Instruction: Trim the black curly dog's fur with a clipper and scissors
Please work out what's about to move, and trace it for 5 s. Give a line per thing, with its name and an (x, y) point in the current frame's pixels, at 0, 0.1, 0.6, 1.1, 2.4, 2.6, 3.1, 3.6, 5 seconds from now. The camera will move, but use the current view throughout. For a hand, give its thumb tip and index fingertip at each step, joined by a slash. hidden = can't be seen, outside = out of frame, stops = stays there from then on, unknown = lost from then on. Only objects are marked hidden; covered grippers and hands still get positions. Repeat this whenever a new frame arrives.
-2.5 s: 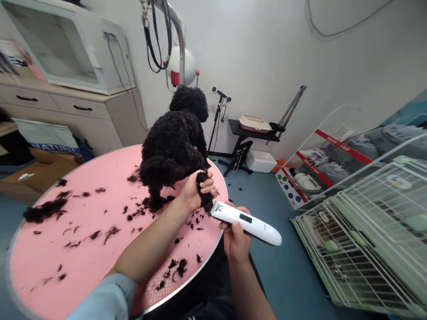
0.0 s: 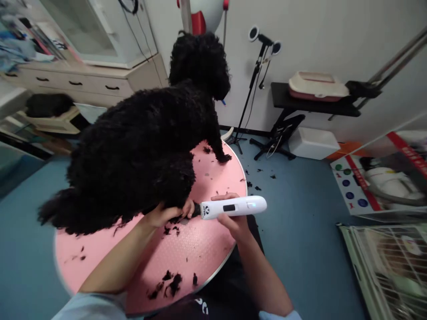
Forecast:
black curly dog: (147, 142) (145, 143) (146, 140) (146, 134) (144, 133) (141, 134) (139, 134) (140, 133) (143, 130)
white clipper: (234, 207) (235, 208) (235, 213) (233, 208) (237, 247) (232, 257) (234, 261) (230, 264) (220, 215)
left hand: (183, 215)/(182, 213) (184, 215)/(182, 213) (188, 210)/(184, 214) (166, 191)/(166, 195) (162, 189)/(166, 196) (161, 187)/(168, 197) (162, 188)/(168, 197) (162, 189)/(169, 198) (165, 196)/(163, 205)
right hand: (220, 214)/(225, 200) (221, 213)/(227, 200) (219, 220)/(224, 205) (224, 211)/(226, 202) (210, 242)/(225, 228) (207, 248)/(224, 238) (209, 251)/(227, 237) (207, 259)/(225, 241) (219, 208)/(212, 208)

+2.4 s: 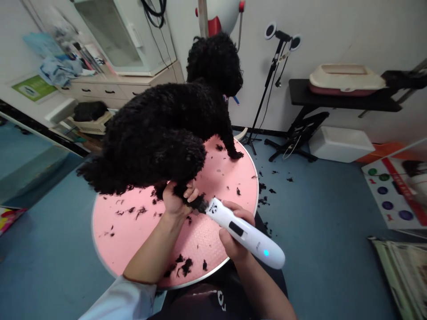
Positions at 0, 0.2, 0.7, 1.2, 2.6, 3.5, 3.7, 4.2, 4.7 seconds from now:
white clipper: (245, 234) (240, 241) (242, 246) (238, 248) (230, 205) (257, 208) (258, 207) (250, 207) (243, 200)
left hand: (178, 176)/(182, 183) (178, 175)/(183, 184) (178, 175)/(183, 183) (179, 176)/(184, 184) (181, 181)/(179, 190) (186, 181)/(188, 196) (184, 182)/(187, 198) (183, 187)/(185, 201) (186, 189)/(187, 201)
right hand: (220, 227)/(235, 215) (216, 232)/(233, 223) (218, 235)/(236, 224) (216, 240)/(234, 228) (229, 199)/(223, 199) (241, 210)/(246, 197) (237, 210)/(244, 196) (228, 210)/(237, 196) (221, 207)/(230, 191)

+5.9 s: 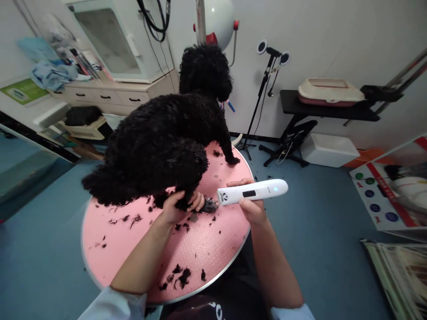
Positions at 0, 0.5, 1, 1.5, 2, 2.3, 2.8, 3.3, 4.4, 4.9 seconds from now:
black curly dog: (165, 137) (166, 138) (165, 136) (163, 138) (160, 138) (160, 139) (162, 139) (161, 140) (157, 139) (156, 132)
white clipper: (252, 192) (243, 192) (243, 200) (232, 188) (242, 198) (244, 199) (242, 202) (238, 212) (243, 186) (199, 219)
right hand: (238, 201)/(240, 187) (227, 203)/(231, 188) (224, 209)/(228, 193) (219, 198)/(223, 183) (227, 204)/(233, 192) (231, 201)/(235, 194) (236, 204)/(234, 195) (221, 218)/(227, 201) (233, 184)/(233, 185) (204, 205)/(202, 209)

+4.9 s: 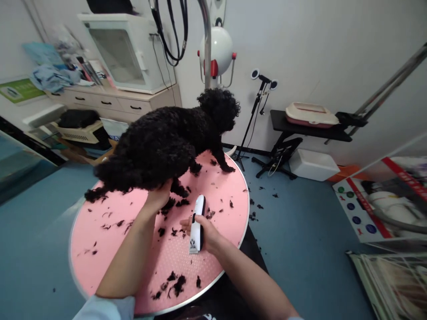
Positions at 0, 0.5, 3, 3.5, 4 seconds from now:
white clipper: (197, 224) (256, 206) (243, 271) (194, 213) (184, 167)
right hand: (202, 210)/(199, 214) (257, 202)/(250, 204) (282, 281)/(231, 248) (190, 204)/(191, 200) (182, 171)/(181, 167)

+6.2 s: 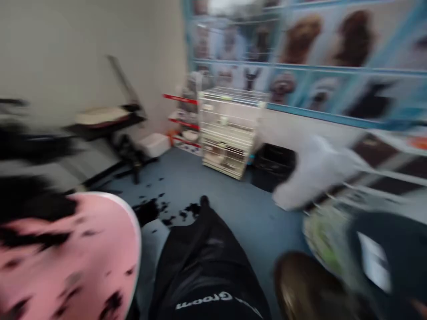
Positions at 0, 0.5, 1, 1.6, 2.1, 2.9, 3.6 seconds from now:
dark blue clipper: hidden (183, 152) outside outside outside outside outside

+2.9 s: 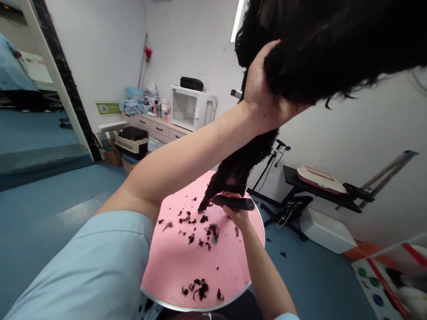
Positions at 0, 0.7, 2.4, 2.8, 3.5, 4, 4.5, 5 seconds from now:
black curly dog: (277, 89) (280, 87) hidden (274, 107) (270, 113) (264, 116) (261, 115) (255, 118)
dark blue clipper: (234, 203) (236, 202) (220, 212) (226, 215) (233, 205) (224, 205) (228, 203) (219, 211)
right hand: (224, 202)/(227, 194) (231, 203)/(232, 195) (223, 208)/(220, 198) (225, 208)/(226, 199) (228, 209)/(232, 203) (220, 206)/(225, 200) (222, 203)/(223, 202) (223, 205)/(224, 208)

